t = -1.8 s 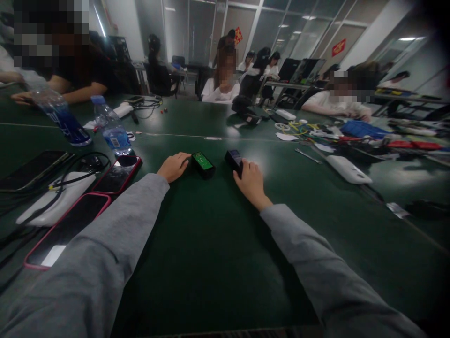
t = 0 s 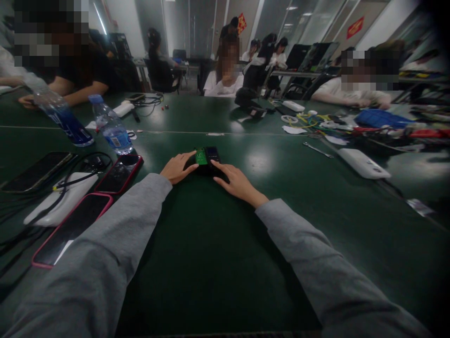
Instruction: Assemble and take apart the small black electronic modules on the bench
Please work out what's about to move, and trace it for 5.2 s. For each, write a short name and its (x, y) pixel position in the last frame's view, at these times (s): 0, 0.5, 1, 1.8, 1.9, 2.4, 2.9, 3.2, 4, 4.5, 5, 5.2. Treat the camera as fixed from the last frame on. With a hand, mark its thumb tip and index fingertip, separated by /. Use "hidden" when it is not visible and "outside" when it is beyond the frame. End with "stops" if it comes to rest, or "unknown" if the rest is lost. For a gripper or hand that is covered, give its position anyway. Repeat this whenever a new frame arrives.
circuit board module with small display: (201, 158) (201, 157) (201, 156) (202, 158) (202, 158) (201, 157) (195, 156) (195, 158) (198, 159) (197, 156) (193, 153) (193, 153)
black plastic module cover: (202, 169) (202, 168) (202, 168) (203, 169) (203, 169) (201, 168) (199, 160) (197, 159) (199, 160) (197, 156) (190, 154) (190, 154)
left hand: (197, 165)/(196, 152) (200, 171)/(200, 154) (200, 173)/(200, 155) (200, 172)/(199, 152) (200, 172)/(199, 152) (199, 170)/(197, 154) (192, 157)/(190, 155) (190, 155)/(190, 158) (206, 172)/(196, 152) (198, 165)/(193, 151) (189, 156)/(184, 149) (189, 157)/(185, 150)

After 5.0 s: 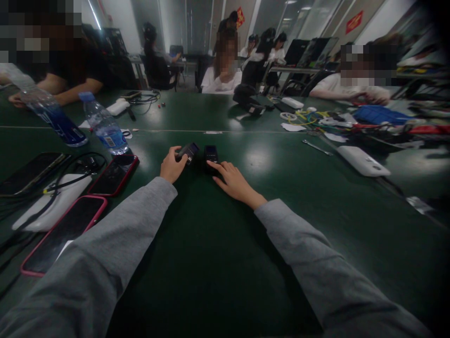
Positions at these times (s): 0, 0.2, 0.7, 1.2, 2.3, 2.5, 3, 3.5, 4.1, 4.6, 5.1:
black plastic module cover: (187, 153) (187, 153) (186, 154) (187, 155) (196, 157) (197, 157) (197, 156) (197, 157) (197, 157) stops
left hand: (186, 155)/(181, 148) (186, 156)/(182, 149) (182, 155)/(179, 157) (189, 156)/(185, 147) (200, 167)/(196, 150) (200, 167)/(195, 149) (201, 166)/(194, 148) (201, 167)/(193, 149) (203, 174)/(198, 150) (201, 171)/(198, 160) (201, 170)/(201, 164)
right hand: (215, 177)/(208, 161) (215, 177)/(208, 161) (215, 177)/(208, 161) (215, 177)/(208, 161) (215, 177)/(217, 155) (215, 177)/(219, 153) (214, 178)/(217, 154) (213, 179)/(220, 153) (214, 178)/(211, 158) (216, 173)/(211, 164) (211, 168)/(209, 163)

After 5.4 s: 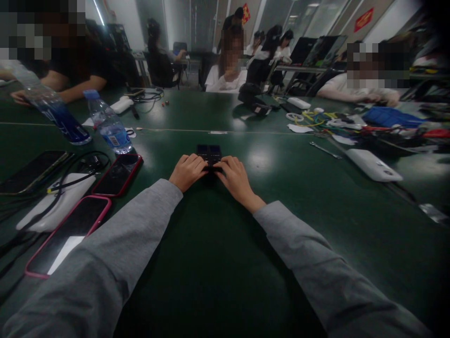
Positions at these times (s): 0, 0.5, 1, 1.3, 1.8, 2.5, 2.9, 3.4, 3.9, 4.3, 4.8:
black plastic module cover: (202, 155) (203, 154) (201, 154) (202, 153) (202, 153) (196, 143) (182, 143) (189, 153) stops
black plastic module cover: (215, 156) (215, 155) (217, 154) (216, 153) (217, 153) (229, 146) (235, 146) (229, 154) (227, 156) stops
left hand: (207, 171)/(206, 167) (207, 171)/(204, 166) (207, 171)/(204, 167) (207, 171)/(204, 168) (208, 171)/(207, 167) (198, 163)/(198, 160) (190, 158)/(189, 155) (191, 161)/(191, 161) (197, 165)/(193, 164) (202, 172)/(193, 166) (202, 172)/(193, 165)
right hand: (219, 171)/(214, 166) (220, 171)/(214, 166) (221, 170)/(215, 169) (220, 171)/(214, 169) (220, 170)/(215, 168) (229, 163)/(225, 160) (235, 161)/(230, 158) (231, 165)/(226, 162) (228, 164)/(226, 165) (226, 165)/(225, 166) (225, 166)/(225, 166)

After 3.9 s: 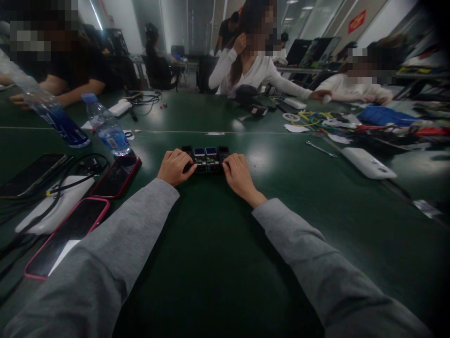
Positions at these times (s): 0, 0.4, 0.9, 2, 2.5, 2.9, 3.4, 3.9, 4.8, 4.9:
black plastic module cover: (188, 156) (189, 156) (189, 156) (190, 165) stops
left hand: (195, 166)/(191, 164) (199, 173)/(191, 167) (200, 172)/(191, 166) (200, 172)/(198, 163) (200, 172)/(197, 163) (199, 172)/(197, 163) (202, 173)/(197, 156) (200, 173)/(198, 154) (200, 173)/(200, 162) (200, 173)/(200, 162)
right hand: (225, 164)/(223, 165) (223, 165)/(222, 166) (222, 166)/(222, 166) (217, 171)/(215, 161) (218, 171)/(216, 161) (218, 171)/(216, 161) (217, 171)/(219, 155) stops

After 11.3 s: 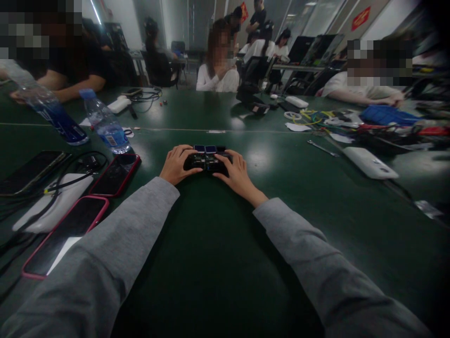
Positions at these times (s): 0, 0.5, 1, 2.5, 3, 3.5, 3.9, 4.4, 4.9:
left hand: (202, 170)/(198, 153) (200, 170)/(197, 158) (200, 170)/(198, 160) (186, 151)/(185, 147) (190, 154)/(187, 146) (191, 155)/(188, 146) (193, 157)/(189, 147) (198, 165)/(189, 147) (198, 163)/(190, 148)
right hand: (216, 172)/(216, 155) (218, 171)/(215, 157) (219, 169)/(216, 159) (229, 158)/(226, 152) (227, 159)/(224, 153) (226, 160)/(223, 154) (222, 163)/(223, 154) stops

